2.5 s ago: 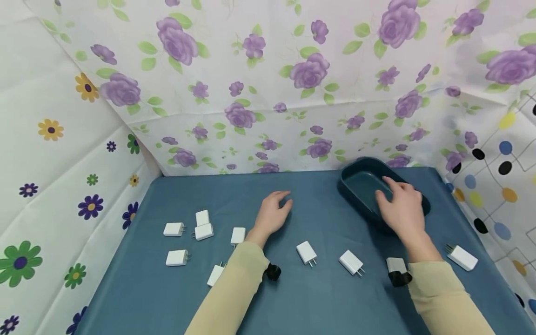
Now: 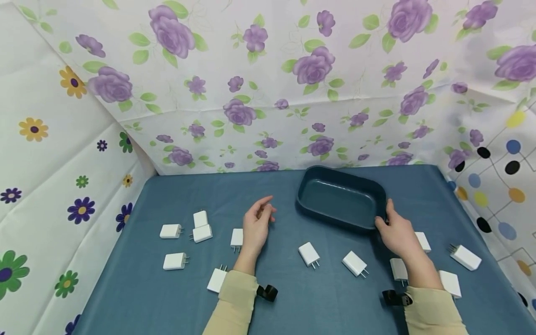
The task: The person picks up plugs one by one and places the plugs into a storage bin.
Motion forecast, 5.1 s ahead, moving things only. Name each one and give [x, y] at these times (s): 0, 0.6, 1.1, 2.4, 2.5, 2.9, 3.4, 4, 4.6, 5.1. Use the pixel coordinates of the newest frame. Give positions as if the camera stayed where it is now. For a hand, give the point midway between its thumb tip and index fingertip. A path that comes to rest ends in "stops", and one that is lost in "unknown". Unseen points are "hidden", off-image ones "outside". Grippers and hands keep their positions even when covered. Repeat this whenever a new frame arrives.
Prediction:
dark teal storage bin: [341, 199] [312, 207] [306, 210] stops
white plug: [423, 241] [423, 241] [423, 241] [423, 241] [423, 241] [417, 239] [417, 239] [416, 239] [347, 207] [288, 206]
right hand: [378, 206] [348, 202] [343, 203] [392, 213] [400, 219] [405, 233] [405, 233] [405, 234] [339, 200] [280, 199]

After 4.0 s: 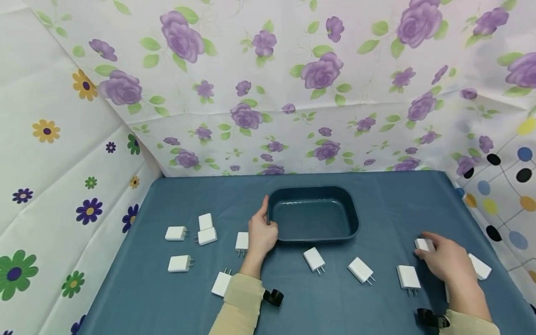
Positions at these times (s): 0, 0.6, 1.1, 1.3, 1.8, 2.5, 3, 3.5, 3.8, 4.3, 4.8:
white plug: [424, 246] [354, 212] [294, 209] [291, 208] [286, 209] stops
right hand: [412, 241] [345, 205] [285, 203] [283, 203] [279, 203] stops

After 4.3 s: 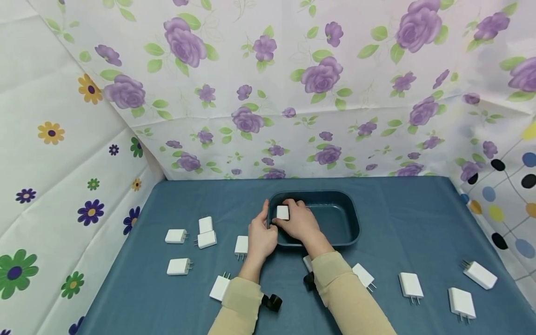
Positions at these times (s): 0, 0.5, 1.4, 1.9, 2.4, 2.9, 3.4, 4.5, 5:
white plug: [410, 285] [410, 285] [410, 285] [410, 285] [410, 284] [410, 283] [392, 247] [301, 213] [298, 213]
right hand: [276, 209] [276, 208] [340, 208] [384, 245] [395, 279] [398, 282] [379, 239] [295, 210] [294, 210]

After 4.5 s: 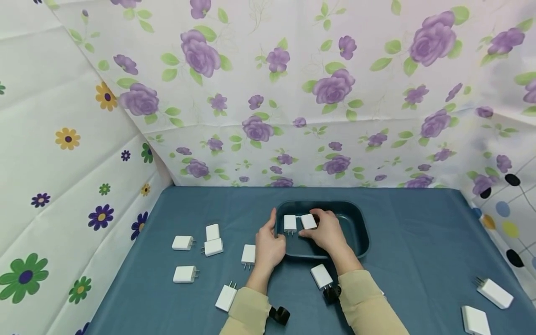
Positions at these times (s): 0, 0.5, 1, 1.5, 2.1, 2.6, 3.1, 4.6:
right hand: [302, 219] [302, 219] [300, 219] [300, 219] [298, 220] [296, 219] [294, 221] [343, 218]

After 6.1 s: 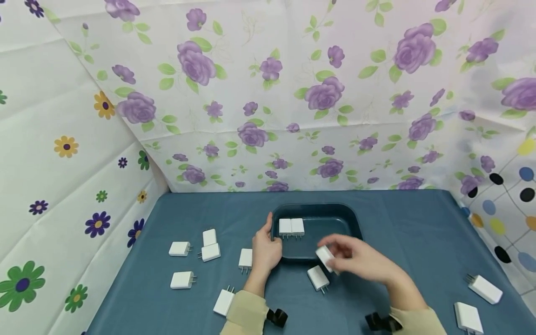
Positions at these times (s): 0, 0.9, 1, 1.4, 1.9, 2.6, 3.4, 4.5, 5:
white plug: [326, 258] [314, 225] [314, 224] [311, 225] stops
right hand: [318, 250] [308, 219] [308, 219] [306, 221] [305, 223] [304, 222] [304, 222] [303, 222] [304, 216]

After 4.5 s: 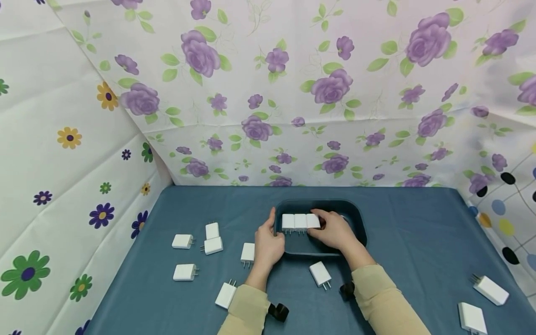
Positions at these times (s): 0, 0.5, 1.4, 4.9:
right hand: [306, 218] [307, 212] [348, 224] unknown

